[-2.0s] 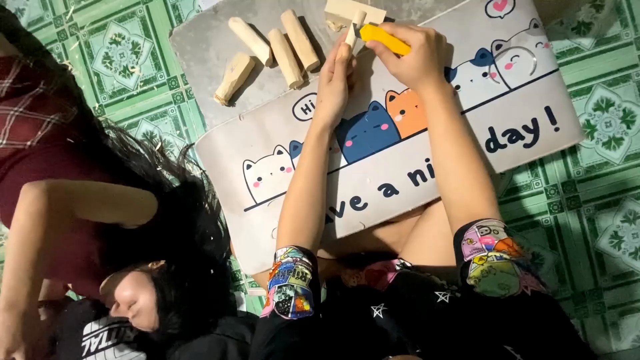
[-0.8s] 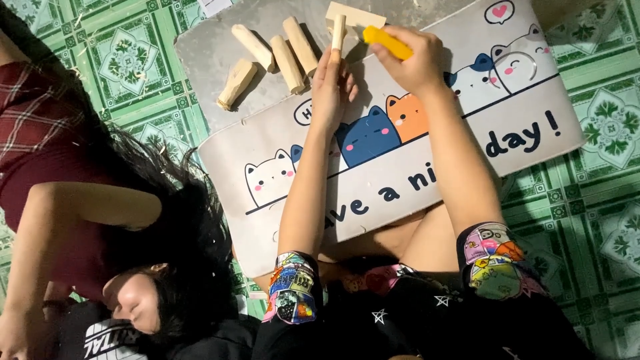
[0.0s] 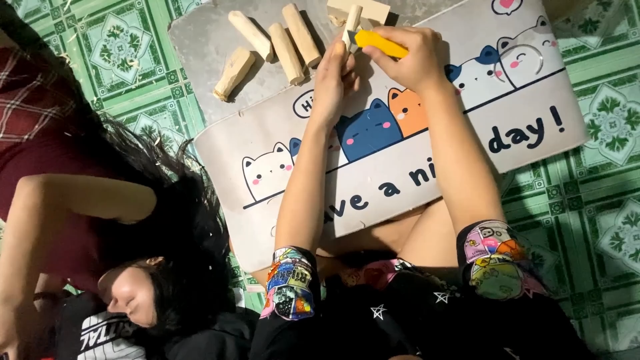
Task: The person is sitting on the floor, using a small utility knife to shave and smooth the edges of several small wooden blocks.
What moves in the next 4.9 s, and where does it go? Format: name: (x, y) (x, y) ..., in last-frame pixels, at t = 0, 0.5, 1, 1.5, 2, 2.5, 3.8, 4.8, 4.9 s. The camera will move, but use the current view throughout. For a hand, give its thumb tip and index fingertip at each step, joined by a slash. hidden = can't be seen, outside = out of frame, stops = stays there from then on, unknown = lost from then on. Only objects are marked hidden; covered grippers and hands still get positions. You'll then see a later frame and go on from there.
yellow utility knife: (380, 43) (386, 37) (388, 32) (420, 23) (384, 48) (390, 38) (381, 59) (422, 41) (399, 46)
thin whittled wooden stick: (351, 27) (354, 29) (355, 33) (368, 36) (357, 33) (355, 39) (345, 45) (353, 58) (352, 59)
left hand: (335, 46)/(349, 28) (343, 50)/(353, 30) (345, 50)/(353, 31) (352, 54)/(366, 38) (342, 52)/(353, 34) (346, 52)/(353, 30) (327, 50)/(349, 33) (335, 57)/(361, 44) (336, 57)/(357, 40)
right hand: (367, 45)/(375, 30) (370, 37)/(383, 23) (372, 32)/(386, 18) (400, 17)/(403, 12) (367, 48)/(378, 32) (371, 38)/(386, 22) (367, 63)/(372, 47) (400, 33)/(412, 28) (378, 46)/(394, 40)

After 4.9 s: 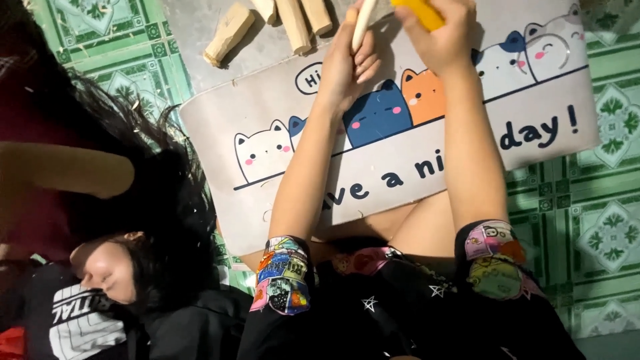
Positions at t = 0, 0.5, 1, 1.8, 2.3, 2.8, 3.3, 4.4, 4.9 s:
yellow utility knife: (419, 11) (397, 23) (408, 18) (426, 10) (434, 8) (391, 21) (405, 9) (459, 0) (395, 32)
thin whittled wooden stick: (363, 22) (360, 26) (374, 25) (392, 35) (387, 27) (355, 16) (363, 15) (371, 22) (362, 11)
left hand: (345, 18)/outside (345, 22)/(371, 32) (353, 22)/(382, 8) (383, 39)/(389, 29) (385, 46)/(386, 16) (338, 15)/outside (345, 19)/(369, 0) (351, 20)/outside (344, 13)/(374, 28)
right hand: (396, 9)/(414, 4) (375, 25)/(391, 6) (403, 0)/(412, 8) (416, 11)/(405, 5) (408, 7)/outside (378, 26)/outside (392, 15)/outside outside/(443, 4) (380, 37)/(386, 12)

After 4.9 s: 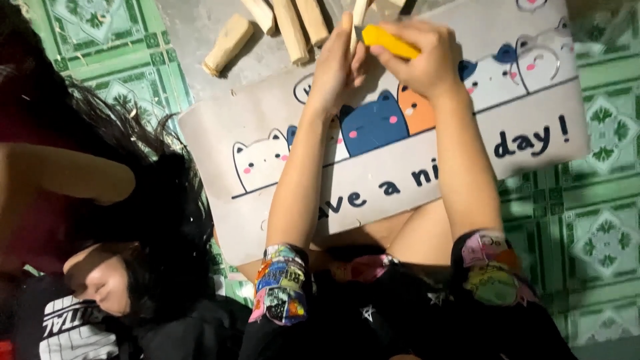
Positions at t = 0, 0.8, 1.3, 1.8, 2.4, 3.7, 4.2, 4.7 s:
yellow utility knife: (389, 42) (463, 11) (385, 46) (450, 13) (393, 38) (420, 8) (437, 7) (380, 39)
thin whittled wooden stick: (357, 22) (373, 30) (356, 22) (370, 27) (361, 26) (367, 17) (351, 21) (349, 18)
left hand: (340, 23)/(369, 38) (355, 31)/(376, 8) (341, 20)/outside (353, 27)/(372, 5) (344, 23)/(364, 1) (361, 33)/outside (344, 23)/(364, 14) (332, 15)/outside
right hand: (374, 47)/(380, 23) outside/(461, 3) (374, 50)/(378, 28) (431, 3)/(439, 5) (378, 41)/(385, 20) (408, 4)/outside outside (370, 42)/(372, 23)

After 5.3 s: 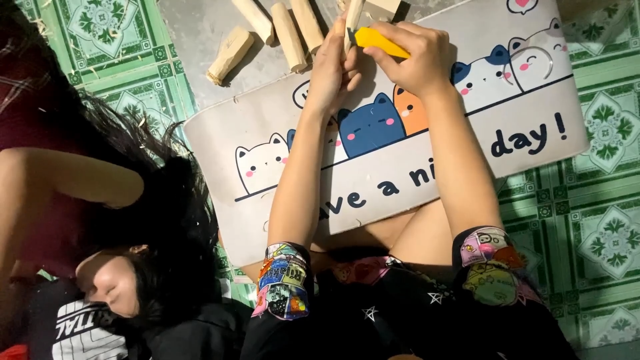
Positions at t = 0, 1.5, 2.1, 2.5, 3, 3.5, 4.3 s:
yellow utility knife: (380, 42) (459, 5) (388, 48) (392, 45) (392, 39) (380, 54) (379, 45)
thin whittled wooden stick: (352, 24) (379, 38) (362, 27) (364, 27) (364, 29) (351, 43) (347, 29)
left hand: (333, 30)/(348, 7) (358, 42)/(380, 34) (343, 33)/(359, 12) (346, 35)/(363, 13) (346, 32)/(363, 10) (350, 47)/(355, 17) (362, 43)/(352, 10)
right hand: (367, 44)/(373, 24) outside (375, 51)/(381, 32) (377, 47)/(384, 28) (375, 40)/(386, 19) (372, 58)/(375, 37) (366, 48)/(373, 24)

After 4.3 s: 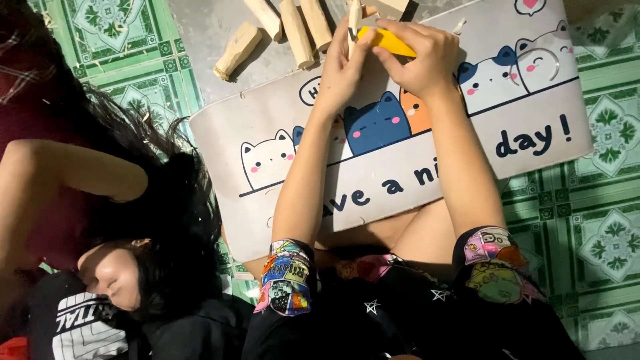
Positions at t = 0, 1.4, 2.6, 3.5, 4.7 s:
yellow utility knife: (385, 42) (387, 44) (377, 33) (381, 14) outside
thin whittled wooden stick: (354, 26) (350, 27) (341, 25) (343, 3) outside
left hand: (368, 40)/(359, 8) (365, 37)/(355, 6) (357, 33)/(351, 10) (363, 6)/outside (345, 5)/outside
right hand: (373, 44)/(380, 21) (373, 46)/(376, 24) (365, 40)/(369, 7) (372, 21)/outside (375, 5)/outside

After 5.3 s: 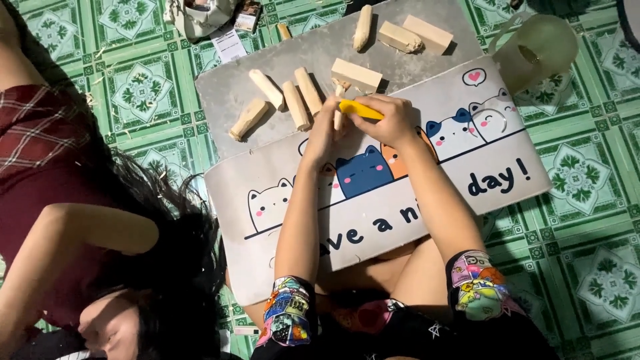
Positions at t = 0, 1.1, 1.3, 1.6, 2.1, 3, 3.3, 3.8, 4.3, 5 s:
left hand: (328, 98)/(349, 109) (348, 115)/(335, 93) (350, 115)/(339, 92) (352, 119)/(343, 96) (352, 117)/(342, 95) (348, 115)/(340, 94) (347, 115)/(340, 95) (348, 122)/(342, 101) (351, 118)/(337, 96) (349, 117)/(338, 96)

